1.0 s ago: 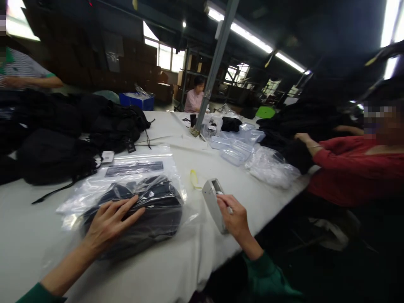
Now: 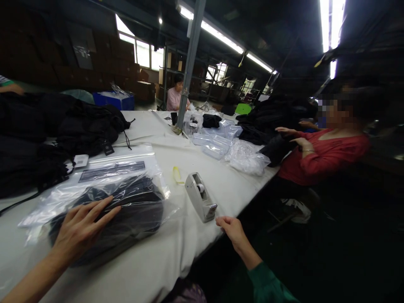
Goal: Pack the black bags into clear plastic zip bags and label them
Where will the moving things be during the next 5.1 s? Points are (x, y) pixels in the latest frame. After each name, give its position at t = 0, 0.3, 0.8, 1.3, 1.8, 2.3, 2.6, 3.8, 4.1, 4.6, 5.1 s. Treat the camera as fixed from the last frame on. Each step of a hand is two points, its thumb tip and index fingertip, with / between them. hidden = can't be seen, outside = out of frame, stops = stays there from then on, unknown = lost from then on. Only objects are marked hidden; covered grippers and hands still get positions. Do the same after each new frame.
piece of clear tape: (215, 215) (213, 213) (180, 216) (136, 194) (136, 195) (135, 187) hidden hidden hidden hidden hidden
left hand: (103, 216)/(118, 207) (103, 215)/(118, 207) (104, 213)/(119, 204) (104, 212)/(117, 204) (105, 212)/(117, 203) (106, 211)/(117, 204) (110, 210)/(120, 202) unknown
right hand: (216, 216)/(217, 222) (215, 214)/(215, 219) (182, 220)/(181, 223) (139, 200)/(144, 199) (136, 196)/(142, 193) (142, 194)/(142, 182) (134, 194)/(132, 179) (215, 185)/(215, 192) (208, 199)/(209, 204) (216, 214)/(217, 218) (216, 211)/(216, 215)

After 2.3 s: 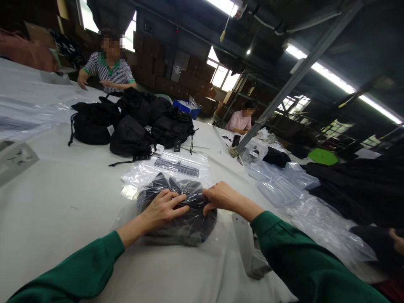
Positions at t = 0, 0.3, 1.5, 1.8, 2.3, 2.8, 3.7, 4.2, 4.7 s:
piece of clear tape: hidden hidden hidden hidden (273, 281) (269, 277) (161, 224) (158, 196) (164, 188)
right hand: (205, 209)/(208, 197) (202, 206)/(203, 190) (287, 248)/(278, 254) (268, 257)/(265, 263) (277, 286)/(271, 289) (273, 280)/(268, 283) (163, 232)/(165, 233) (161, 200)/(168, 200) (167, 191)/(173, 183)

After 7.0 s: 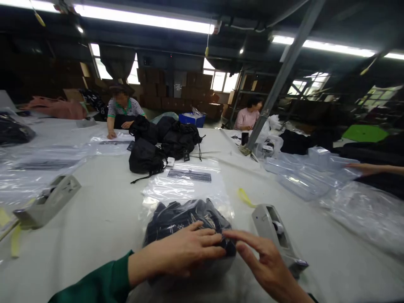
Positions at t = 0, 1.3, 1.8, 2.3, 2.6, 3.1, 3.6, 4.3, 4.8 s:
black bag in clear plastic bag: (188, 240) (183, 256) (185, 250) (188, 244) stops
yellow label backing strip: (245, 198) (245, 198) (241, 191) (224, 184) (210, 196) (202, 209) (215, 226) (210, 219) (227, 212)
white barcode label: hidden hidden hidden hidden hidden (202, 189) (231, 242) (218, 226) (242, 214)
right hand: (233, 244)/(222, 237) (229, 251)/(222, 229) (232, 191)/(234, 193) (226, 185)/(225, 186) (217, 208)/(208, 200) (218, 217)/(213, 212) (223, 229)/(218, 231) (227, 220)/(227, 217) (249, 210)/(247, 212)

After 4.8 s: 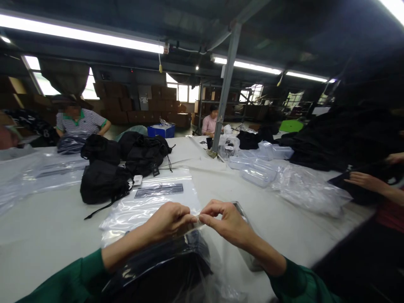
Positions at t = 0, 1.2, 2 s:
yellow label backing strip: (194, 221) (221, 208) (221, 208)
white barcode label: (195, 222) (208, 199) (153, 224)
left hand: (196, 220)/(181, 227) (181, 174)/(181, 177) (137, 242)/(151, 232)
right hand: (201, 216)/(200, 219) (210, 196)/(211, 202) (160, 219)/(161, 218)

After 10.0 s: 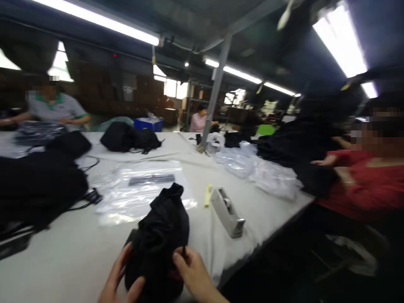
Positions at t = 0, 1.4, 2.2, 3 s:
black drawstring bag: (158, 244) (150, 254) (159, 259) (158, 239)
right hand: (170, 251)/(172, 257) (174, 233)/(179, 232) (163, 221)/(159, 224) (169, 194)/(164, 188)

